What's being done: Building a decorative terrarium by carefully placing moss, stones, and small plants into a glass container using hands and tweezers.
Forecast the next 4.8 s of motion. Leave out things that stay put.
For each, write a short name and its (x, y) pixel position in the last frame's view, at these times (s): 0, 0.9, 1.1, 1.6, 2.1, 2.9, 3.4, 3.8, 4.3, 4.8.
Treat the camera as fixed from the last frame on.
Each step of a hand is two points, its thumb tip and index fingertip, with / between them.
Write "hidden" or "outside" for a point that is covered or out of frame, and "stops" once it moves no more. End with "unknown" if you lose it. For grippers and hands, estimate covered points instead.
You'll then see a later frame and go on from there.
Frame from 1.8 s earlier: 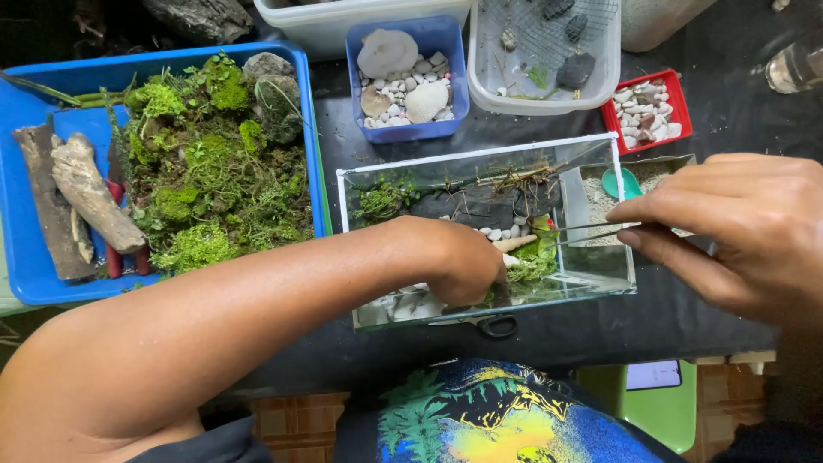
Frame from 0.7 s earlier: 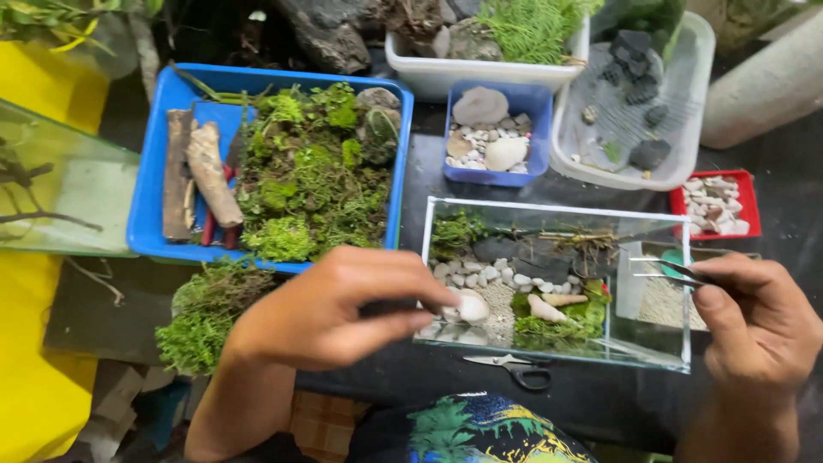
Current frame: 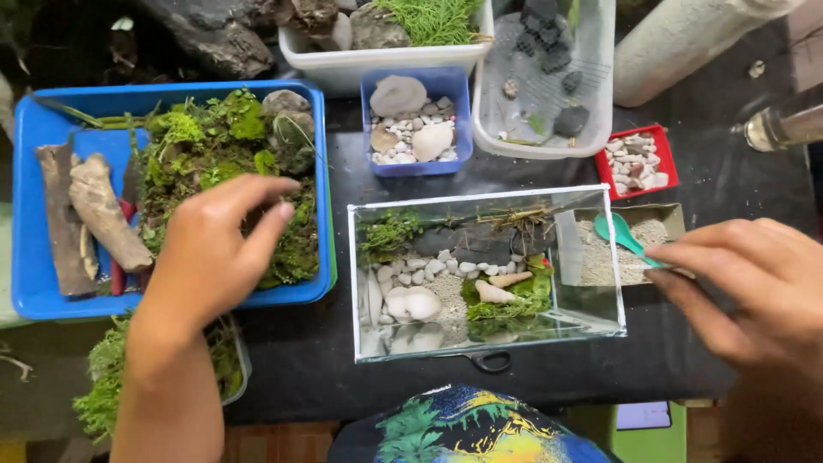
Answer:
metal tweezers: (671, 268) hidden hidden hidden (586, 291) hidden hidden (527, 317) (610, 277) (561, 248)
small leafy plant with red tip: (540, 271) (540, 271) (535, 272) (532, 275) (508, 274) (508, 274) (510, 279) (495, 302) (311, 198) (295, 192)
left hand: (286, 208)/(296, 186) (351, 269)/(358, 255) (351, 271)/(361, 257) (355, 273)/(362, 260) (382, 282)/(388, 256) (431, 294)/(437, 277) (438, 294)/(447, 276) (490, 315)/(507, 273) (298, 212)/(303, 187) (268, 206)/(265, 171)
right hand: (651, 270)/(648, 247) (590, 254)/(598, 275) (590, 257)/(596, 273) (569, 253)/(604, 278) (584, 292)/(603, 278) (543, 253)/(545, 271) (548, 268)/(564, 278) (575, 350)/(555, 317) (602, 271)/(610, 263) (570, 250)/(575, 236)

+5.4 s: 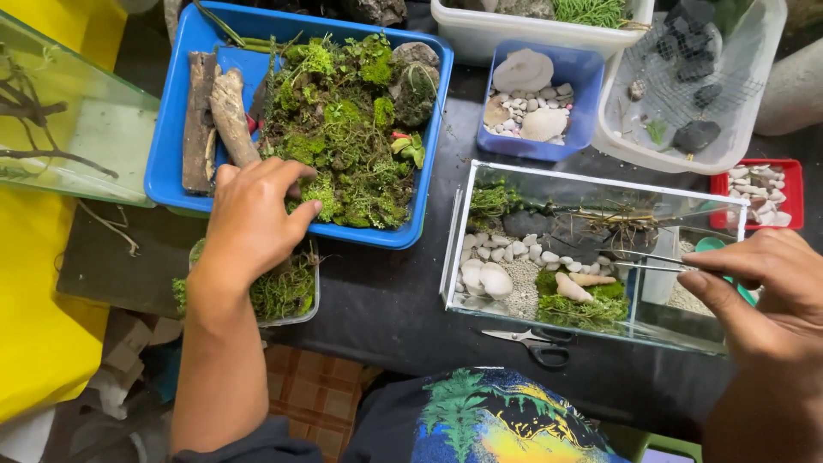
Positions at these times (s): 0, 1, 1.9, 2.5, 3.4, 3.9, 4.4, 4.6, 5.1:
metal tweezers: (669, 262) (667, 262) (667, 262) (676, 265) (669, 263) (671, 265) (672, 263) (681, 260) (685, 254)
large moss clump with soil: (264, 286) (264, 286) (255, 259) (250, 251) (226, 286) stops
left hand: (320, 203)/(314, 178) (296, 203)/(291, 203) (282, 268)/(281, 264) (204, 213)/(199, 220) (178, 246)/(188, 201) (376, 212)/(362, 213) (367, 177)/(360, 178) (367, 168)/(365, 172) (372, 150)/(371, 147)
right hand: (680, 272)/(692, 258) (686, 271)/(696, 256) (686, 273)/(697, 255) (685, 269)/(698, 259) (682, 271)/(692, 257) (680, 272)/(691, 258) (682, 273)/(693, 257) (692, 270)/(702, 251) (705, 264)/(715, 247)

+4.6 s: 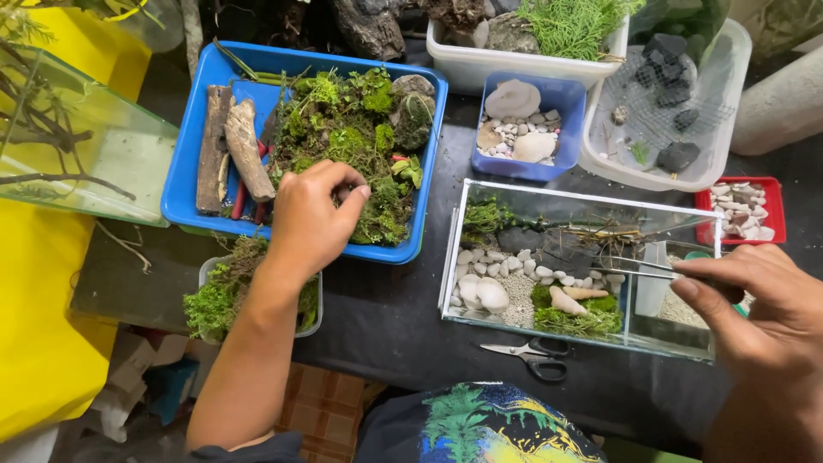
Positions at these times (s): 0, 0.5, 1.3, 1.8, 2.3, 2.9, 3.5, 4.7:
metal tweezers: (662, 270) (667, 265) (660, 265) (662, 266) (683, 265) (667, 257) (516, 123) (436, 80)
small moss sprig: hidden hidden hidden (401, 211) (410, 196) (533, 208) (468, 191) (438, 135)
left hand: (366, 188)/(365, 192) (370, 170)/(369, 168) (387, 189)/(393, 172) (385, 202)/(391, 205) (402, 177)/(406, 169) (529, 194)/(532, 186) (416, 168)/(431, 160) (364, 177)/(354, 137)
right hand: (673, 279)/(682, 261) (685, 274)/(694, 258) (675, 273)/(684, 257) (675, 274)/(684, 256) (711, 269)/(723, 257) (700, 282)/(735, 230) (513, 159)/(492, 132) (433, 108)/(471, 125)

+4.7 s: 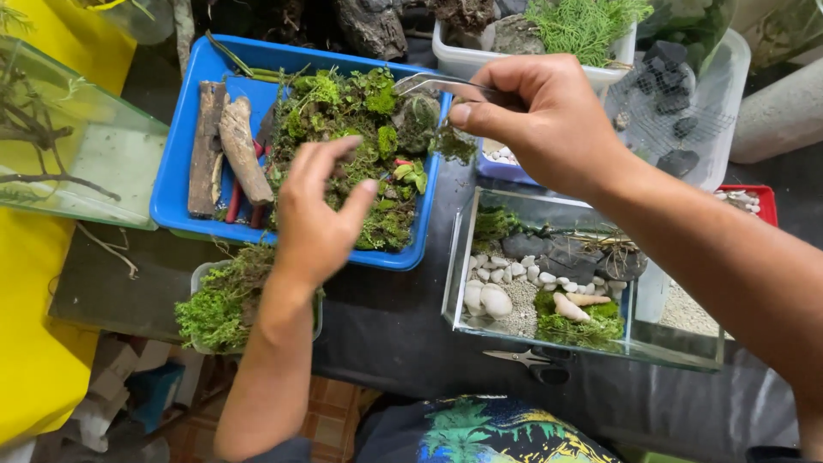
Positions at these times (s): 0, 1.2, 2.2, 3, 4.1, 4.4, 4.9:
metal tweezers: (453, 85) (433, 31) (634, 131) (671, 224) (747, 270) (727, 288) (761, 314)
small moss sprig: (453, 141) (436, 114) (607, 174) (603, 187) (681, 226) (661, 248) (635, 275)
left hand: (370, 181)/(360, 139) (389, 178)/(354, 103) (617, 219)/(636, 198) (561, 159)/(608, 144) (674, 248)/(674, 212) (658, 242)/(664, 236) (634, 259)/(639, 276)
right hand: (448, 113)/(487, 132) (436, 66)/(483, 91) (617, 167)/(609, 169) (683, 232)/(687, 225) (771, 295)/(777, 288) (743, 312)/(755, 297) (796, 341)/(803, 304)

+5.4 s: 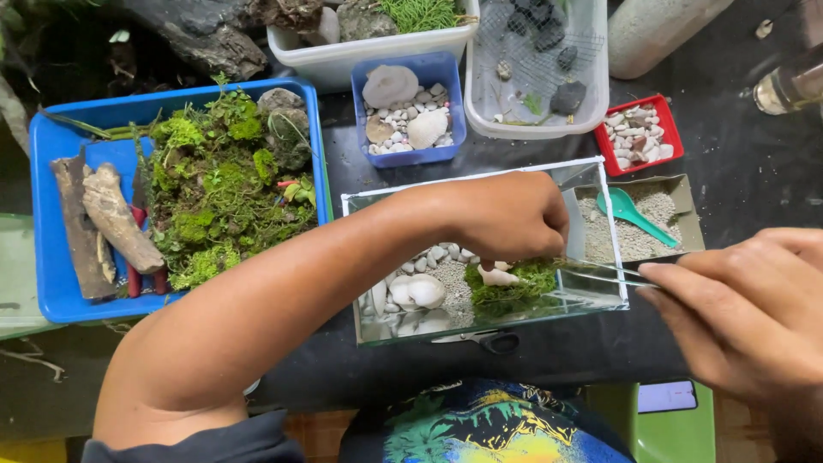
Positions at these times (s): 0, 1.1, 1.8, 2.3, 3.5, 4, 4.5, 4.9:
metal tweezers: (617, 275) (631, 278) (663, 282) (647, 272) (580, 266) hidden hidden hidden
left hand: (551, 245)/(540, 265) (522, 253)/(528, 262) (539, 256)/(550, 257) (492, 288)/(486, 303) (480, 289)/(467, 303) (479, 291)/(473, 309) (484, 294)/(493, 298) (493, 297)/(510, 288)
right hand: (640, 282)/(647, 268) (644, 278)/(653, 287) (678, 295)/(687, 285) (656, 285)/(669, 273) (620, 263)/(604, 266) (572, 254)/(578, 267) (580, 249)/(588, 269) (579, 239)/(587, 263)

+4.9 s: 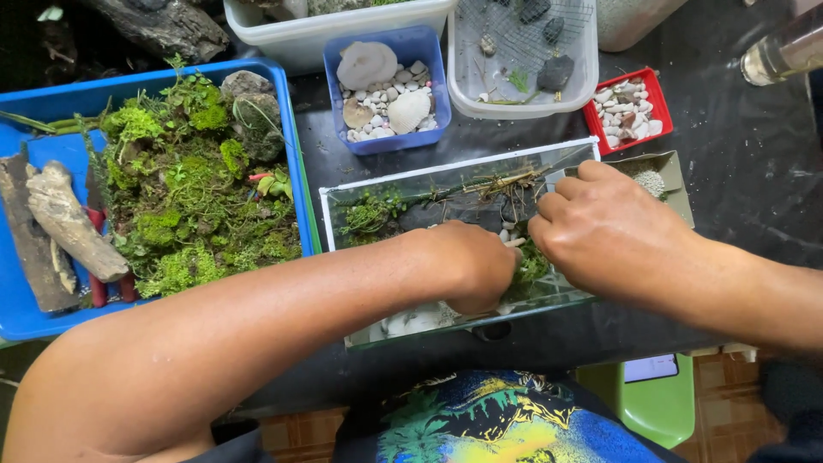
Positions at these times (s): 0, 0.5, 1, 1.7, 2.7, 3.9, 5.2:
left hand: (483, 285)/(499, 275) (485, 282)/(494, 282) (496, 290)/(525, 280) (496, 289)/(532, 279) (492, 283)/(541, 263) (489, 287)/(503, 282) (350, 352)/(377, 309)
right hand: (568, 221)/(577, 247) (569, 253)/(576, 266) (592, 234)/(604, 258) (579, 244)/(589, 261) (561, 243)/(571, 253) (598, 233)/(616, 256) (575, 235)/(585, 253)

